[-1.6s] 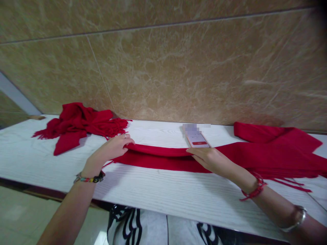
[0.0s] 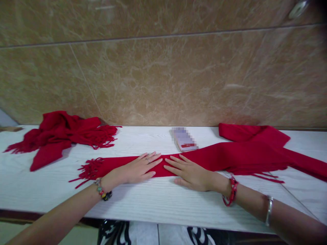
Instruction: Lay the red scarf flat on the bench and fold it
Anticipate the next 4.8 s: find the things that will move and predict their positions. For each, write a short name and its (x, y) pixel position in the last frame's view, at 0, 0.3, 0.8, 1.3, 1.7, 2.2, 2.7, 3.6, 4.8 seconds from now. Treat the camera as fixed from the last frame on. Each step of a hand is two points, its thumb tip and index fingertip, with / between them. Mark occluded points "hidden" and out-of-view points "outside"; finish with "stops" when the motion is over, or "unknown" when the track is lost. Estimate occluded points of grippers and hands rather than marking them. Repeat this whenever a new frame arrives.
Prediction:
red fringed scarf: (194, 161) (195, 159) (197, 160) (194, 161) (185, 161) (187, 161) (196, 160) (197, 160) (191, 161)
left hand: (154, 174)/(163, 161) (157, 168)/(165, 159) (160, 169)/(162, 155) (160, 174)/(166, 161) (160, 174)/(165, 161) (163, 171)/(169, 166) (188, 170)/(188, 165) (192, 174)/(192, 172) (183, 170)/(186, 158)
right hand: (173, 183)/(164, 167) (173, 181)/(165, 164) (174, 182)/(170, 160) (186, 179)/(182, 160) (224, 164)/(220, 149) (207, 169)/(199, 167) (210, 163)/(203, 162) (214, 169)/(206, 169) (236, 157)/(225, 145)

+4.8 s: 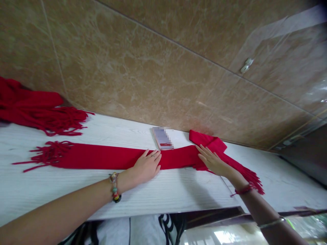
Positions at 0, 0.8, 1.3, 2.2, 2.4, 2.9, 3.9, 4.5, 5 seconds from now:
red fringed scarf: (166, 159) (167, 158) (167, 158) (170, 160) (168, 159) (170, 159) (169, 158) (170, 157) (194, 134)
left hand: (159, 167)/(162, 157) (158, 167)/(163, 158) (157, 166)/(161, 157) (106, 170)/(114, 159) (74, 161)/(79, 152) (93, 168)/(102, 154) (139, 153)/(140, 150) (155, 151)/(152, 152) (197, 122)/(198, 117)
right hand: (199, 157)/(193, 148) (208, 151)/(204, 143) unknown

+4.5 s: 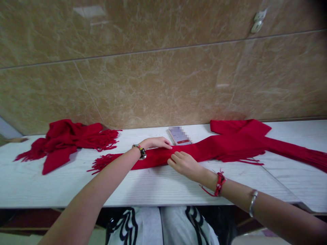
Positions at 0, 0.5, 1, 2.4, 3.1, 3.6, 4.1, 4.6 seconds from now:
red fringed scarf: (188, 152) (202, 124) (227, 142) (219, 144) (212, 147) (224, 145) stops
left hand: (172, 149)/(170, 151) (202, 111)/(204, 107) (247, 128)/(250, 122) (201, 152)/(210, 140) (176, 153)/(184, 151) (173, 161)/(173, 160) (187, 162)/(188, 162) (177, 154)/(178, 158)
right hand: (172, 161)/(172, 163) (218, 120)/(209, 122) (262, 138)/(248, 136) (236, 143)/(227, 132) (220, 138)/(212, 130) (195, 157)/(192, 152) (198, 154)/(194, 154) (199, 155)/(195, 155)

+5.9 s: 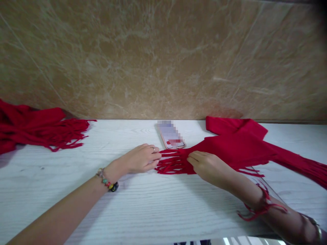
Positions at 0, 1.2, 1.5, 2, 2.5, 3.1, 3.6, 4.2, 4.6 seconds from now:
left hand: (157, 161)/(155, 163) (154, 149)/(153, 152) (170, 156)/(172, 156) (168, 155)/(167, 158) (171, 157)/(170, 158) (162, 157)/(159, 160) (170, 163)/(169, 165) (168, 169)/(171, 167) (171, 176)/(177, 173)
right hand: (193, 162)/(189, 165) (191, 161)/(188, 164) (190, 163)/(185, 163) (190, 163)/(185, 164) (191, 163)/(185, 163) (190, 163)/(183, 162) (190, 163)/(182, 163) (184, 167)/(179, 161) (184, 167)/(180, 158)

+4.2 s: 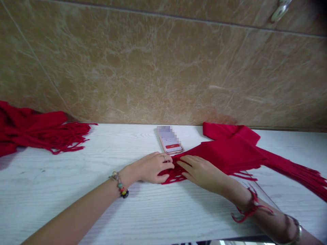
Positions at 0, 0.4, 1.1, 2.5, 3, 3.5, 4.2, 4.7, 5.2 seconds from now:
red fringed scarf: (217, 157) (218, 157) (216, 159) (229, 148) (228, 154) (223, 152) (216, 159) (133, 165) (130, 158)
left hand: (167, 173)/(169, 171) (169, 180)/(175, 176) (161, 160)/(156, 167) (245, 126)/(233, 110) (225, 138)/(221, 125) (224, 142)/(219, 129) (208, 173)/(212, 150) (114, 179)/(126, 156) (120, 166)/(132, 142)
right hand: (182, 171)/(178, 165) (183, 171)/(179, 163) (191, 175)/(180, 167) (256, 140)/(260, 126) (234, 146)/(227, 133) (232, 140)/(221, 132) (220, 147)/(215, 139) (149, 148)/(149, 135) (167, 158)/(168, 164)

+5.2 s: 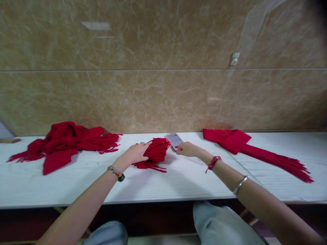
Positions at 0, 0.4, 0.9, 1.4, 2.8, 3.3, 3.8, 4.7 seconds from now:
red fringed scarf: (152, 152) (145, 148) (145, 150) (152, 157) (151, 156) (151, 156) (144, 155) (148, 155)
left hand: (147, 158)/(153, 142) (143, 149)/(142, 138) (136, 150)/(139, 141) (130, 164)/(139, 151) (173, 166)/(176, 166) (130, 165)/(131, 143) (161, 166)/(165, 163) (167, 166)/(168, 167)
right hand: (177, 153)/(179, 156) (153, 169)/(151, 157) (163, 164)/(159, 166) (204, 161)/(196, 163) (218, 155)/(215, 159) (180, 152)/(177, 152) (187, 164)/(186, 166) (187, 162)/(185, 166)

